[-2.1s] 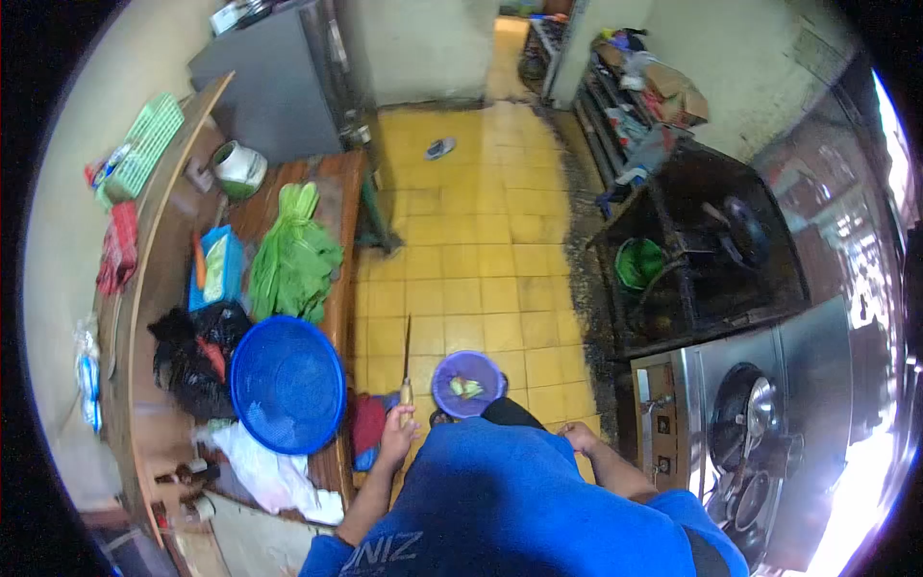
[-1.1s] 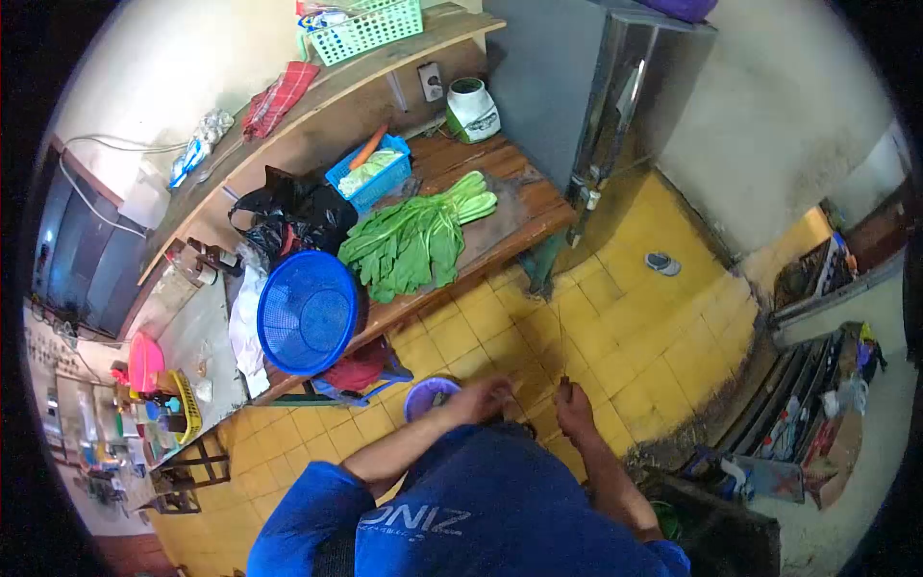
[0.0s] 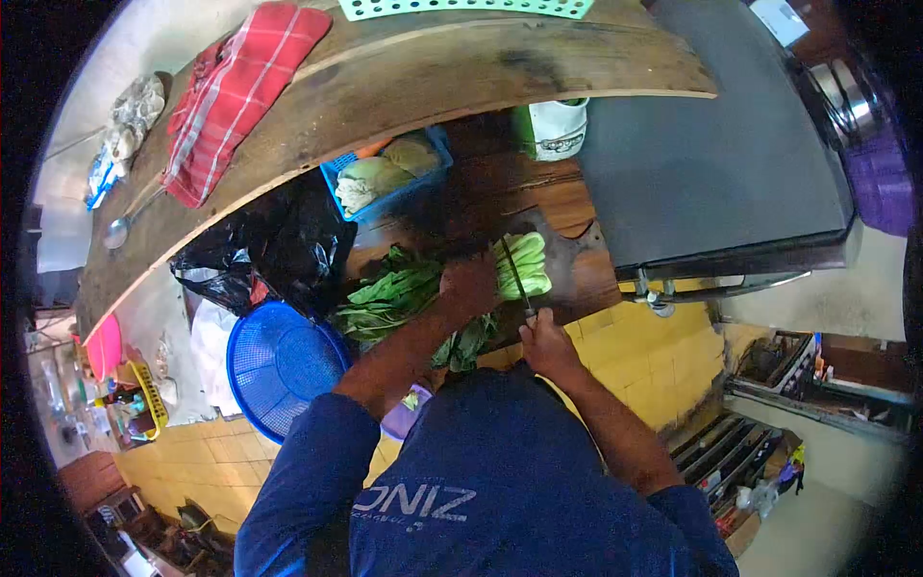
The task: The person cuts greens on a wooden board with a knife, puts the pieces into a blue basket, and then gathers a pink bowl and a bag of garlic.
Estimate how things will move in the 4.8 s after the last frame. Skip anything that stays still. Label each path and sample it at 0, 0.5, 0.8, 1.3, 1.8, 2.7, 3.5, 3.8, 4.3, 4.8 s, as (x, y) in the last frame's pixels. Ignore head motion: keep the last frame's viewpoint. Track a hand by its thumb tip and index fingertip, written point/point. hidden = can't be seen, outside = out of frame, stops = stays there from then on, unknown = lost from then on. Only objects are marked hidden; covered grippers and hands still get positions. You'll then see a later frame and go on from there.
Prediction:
knife with wooden handle: (516, 280) (509, 277) (513, 289) (510, 301) (517, 295) (581, 219) stops
bunch of leafy greens: (433, 293) (430, 302) (426, 303) (419, 299) (396, 304) (389, 320) stops
pale green cut stem ends: hidden hidden (520, 267) (520, 267) (520, 267) (529, 259) (518, 277) (526, 265) (526, 276) (426, 460)
left hand: (501, 290)/(484, 251) (496, 293)/(480, 263) (500, 293)/(483, 257) (494, 286)/(478, 251) (480, 293)/(462, 244) (513, 213)/(516, 187) (531, 245)/(512, 228) (543, 241)/(518, 232) (538, 258)/(524, 255) (405, 475)/(400, 464)
right hand: (523, 323)/(538, 316) (517, 311)/(526, 313) (514, 314)/(524, 312) (516, 328)/(526, 321) (531, 318)/(535, 307) (565, 216)/(558, 203) (541, 316)/(528, 270) (544, 291)/(545, 250) (552, 307)/(540, 272) (447, 469)/(421, 479)

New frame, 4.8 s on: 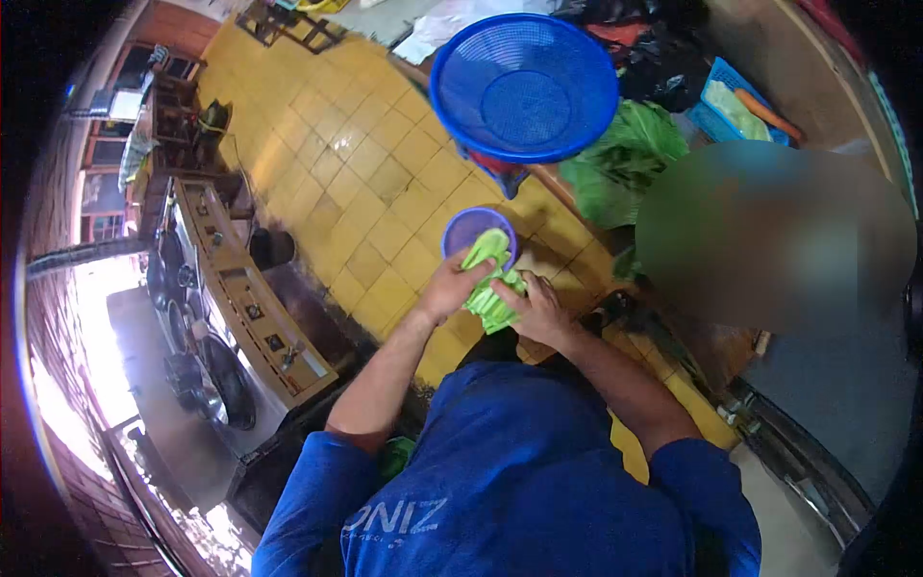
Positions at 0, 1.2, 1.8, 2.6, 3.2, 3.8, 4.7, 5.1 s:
bunch of leafy greens: (620, 166) (620, 166) (640, 175) (713, 219) (760, 268) (751, 253) (734, 237) (737, 252)
pale green cut stem ends: (492, 281) hidden hidden (497, 247) stops
left hand: (493, 259)/(497, 248) (555, 274)/(558, 256) (710, 254)/(748, 227) (758, 221)/(792, 156) (737, 213)/(725, 181) (645, 187)/(641, 177) (707, 189)/(694, 167) (753, 197)/(737, 179)
right hand: (507, 308)/(492, 281) (660, 371)/(664, 371) (701, 288)/(704, 283) (580, 320)/(578, 305) (775, 387)/(775, 380) (671, 304)/(664, 260) (690, 290)/(689, 281) (667, 293)/(667, 269)

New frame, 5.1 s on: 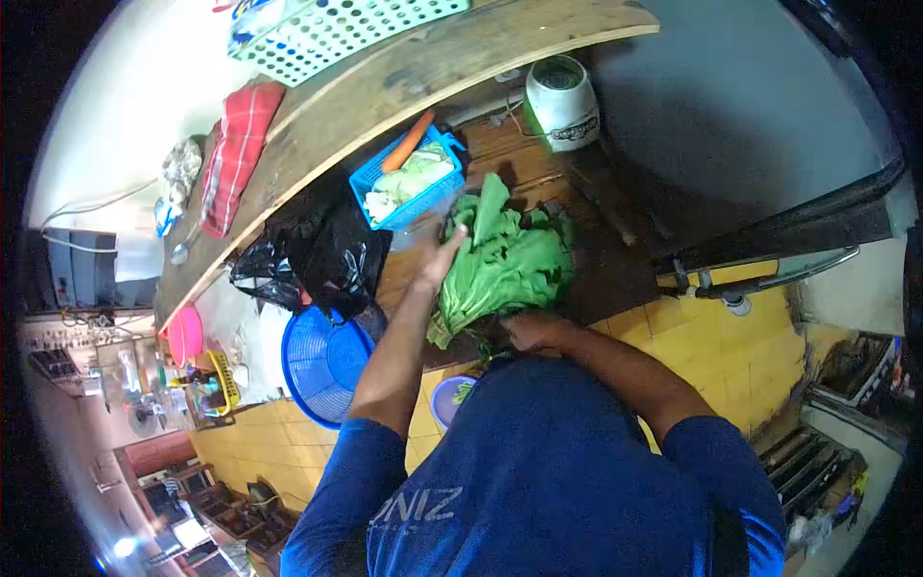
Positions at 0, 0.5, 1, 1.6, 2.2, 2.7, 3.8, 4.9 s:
knife with wooden handle: (611, 213) (611, 213) (611, 213) (611, 213) (611, 213) (604, 196) (588, 294) (561, 276)
bunch of leafy greens: (500, 263) (518, 272) (512, 269) (482, 294) (481, 285) (515, 270) (517, 275) (509, 277)
left hand: (457, 224)/(449, 219) (501, 293)/(492, 241) (494, 284)/(490, 233) (491, 302)/(497, 263) (530, 307)/(539, 246) (536, 270)/(543, 247) (542, 277)/(528, 247) (525, 282)/(523, 254)
right hand: (516, 339)/(504, 322) (535, 324)/(531, 291) (508, 353)/(498, 337) (499, 272)/(492, 251) (546, 282)/(520, 247) (613, 237)/(613, 210) (597, 313)/(604, 311) (571, 303)/(576, 297)

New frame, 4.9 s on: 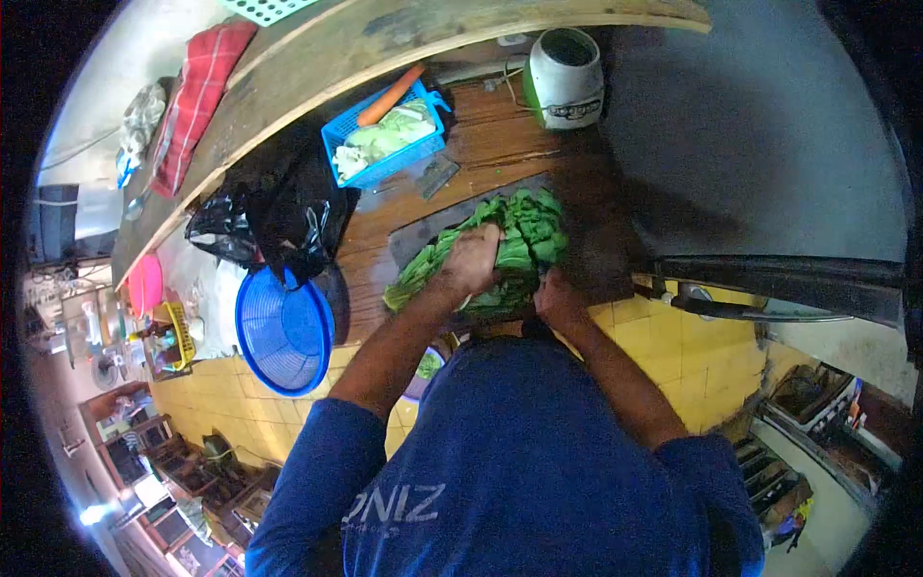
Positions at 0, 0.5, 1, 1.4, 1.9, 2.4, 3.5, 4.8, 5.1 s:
knife with wooden handle: (534, 260) hidden hidden hidden (490, 239) (487, 255) (451, 268) (465, 256) (432, 256)
bunch of leafy greens: (479, 257) (462, 262) (456, 266) (455, 264) (462, 264) (458, 267) (437, 282) (426, 286) (416, 288)
left hand: (495, 263)/(497, 233) (482, 270)/(471, 230) (482, 276)/(472, 234) (486, 273)/(470, 239) (472, 294)/(474, 244) (470, 279)/(467, 248) (448, 284)/(450, 246) (426, 304)/(428, 259) (410, 298)/(421, 258)
right hand: (541, 290)/(547, 284) (549, 279)/(556, 271) (542, 302)/(547, 292) (547, 295)/(553, 290) (531, 281)/(538, 274) (502, 281)/(506, 277) (496, 306)/(500, 299) (506, 275)/(512, 266) (464, 278)/(472, 262)

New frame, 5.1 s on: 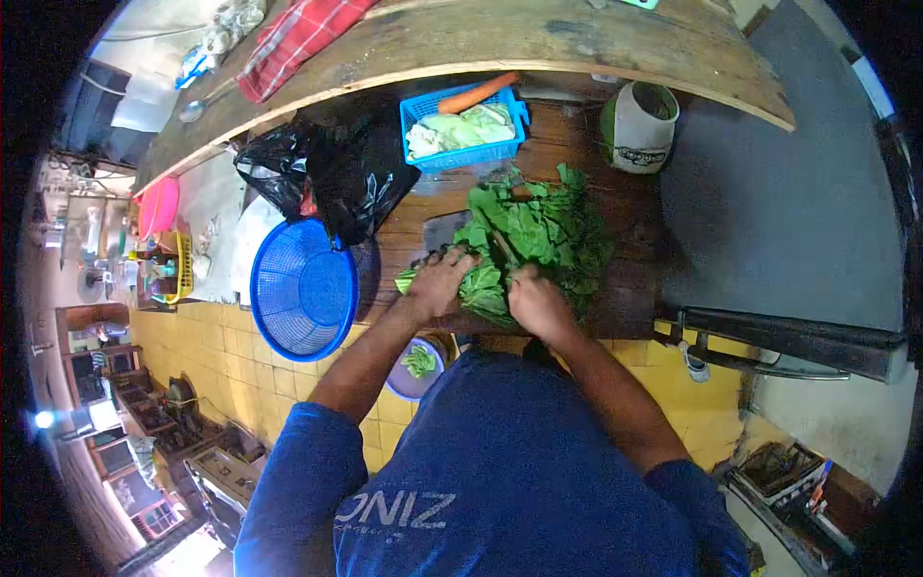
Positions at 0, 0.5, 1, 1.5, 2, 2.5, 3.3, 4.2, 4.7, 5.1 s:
knife with wooden handle: (506, 252) (508, 267) (635, 227) (639, 229) (644, 231) stops
bunch of leafy greens: (459, 283) (443, 277) (434, 276) stops
round blue colander basket: (304, 288) (304, 288) (304, 288) (304, 288) (304, 288) (303, 289) (533, 361) (524, 369) (518, 367) (562, 350)
chopped green leaves: (545, 231) (545, 231) (550, 227) (559, 219) (536, 234) (529, 264) (547, 287) (521, 381) (516, 376) (567, 360)
left hand: (454, 291)/(476, 254) (425, 288)/(434, 239) (489, 205)/(476, 175) (504, 235)/(500, 228) (502, 247)/(491, 203) (321, 329)/(327, 325) (521, 402)/(508, 391) (507, 411)/(490, 396) (504, 404)/(491, 393) (534, 384)/(525, 370)
right hand: (516, 284)/(526, 271) (539, 307)/(549, 302) (636, 255)/(646, 234) (568, 169)/(571, 150) (532, 220)/(534, 201) (499, 239)/(502, 205) (514, 249)/(517, 216) (493, 272)/(489, 246) (537, 364)/(534, 359) (605, 287)/(603, 267)

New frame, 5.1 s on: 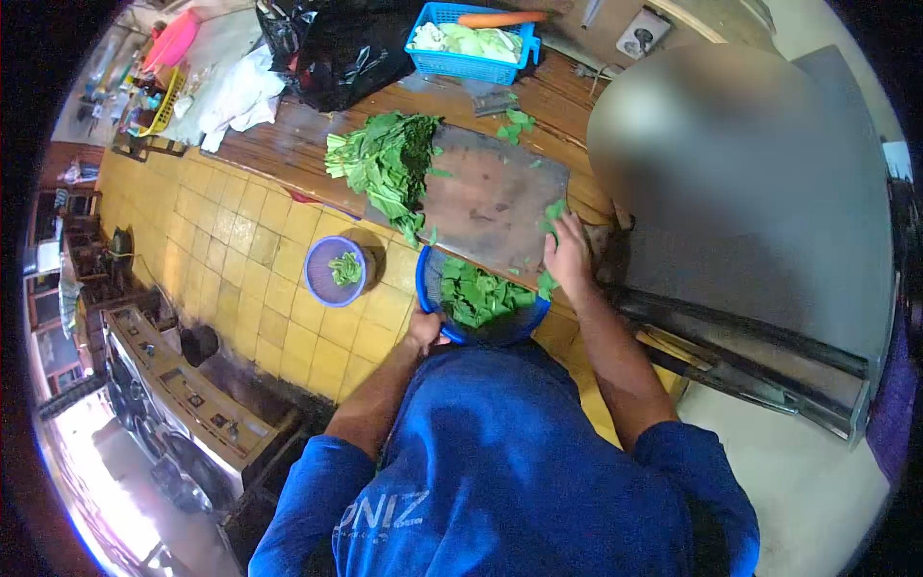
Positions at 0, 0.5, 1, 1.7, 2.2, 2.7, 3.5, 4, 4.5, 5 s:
round blue colander basket: (483, 288) (478, 292) (448, 290) (453, 288) (443, 302) (418, 308) (337, 312) (368, 271) (392, 168) (242, 177)
chopped green leaves: (483, 294) (467, 295) (450, 293) (455, 290) (447, 301) (417, 309) (335, 312) (371, 261) (388, 163) (245, 187)
left hand: (442, 313)/(439, 296) (441, 319)/(436, 298) (419, 334)/(412, 318) (417, 325)/(412, 308) (408, 336)/(402, 316) (384, 336)/(379, 318) (303, 358)/(297, 346) (321, 390)/(301, 353) (304, 240)/(309, 217) (228, 239)/(229, 228)
right hand: (549, 233)/(555, 213) (502, 303)/(498, 285) (506, 121)/(523, 104) (542, 245)/(548, 238) (503, 275)/(502, 273) (424, 237)/(431, 227) (402, 320)/(399, 305) (450, 302)/(448, 284) (490, 227)/(487, 202) (331, 157)/(337, 115)

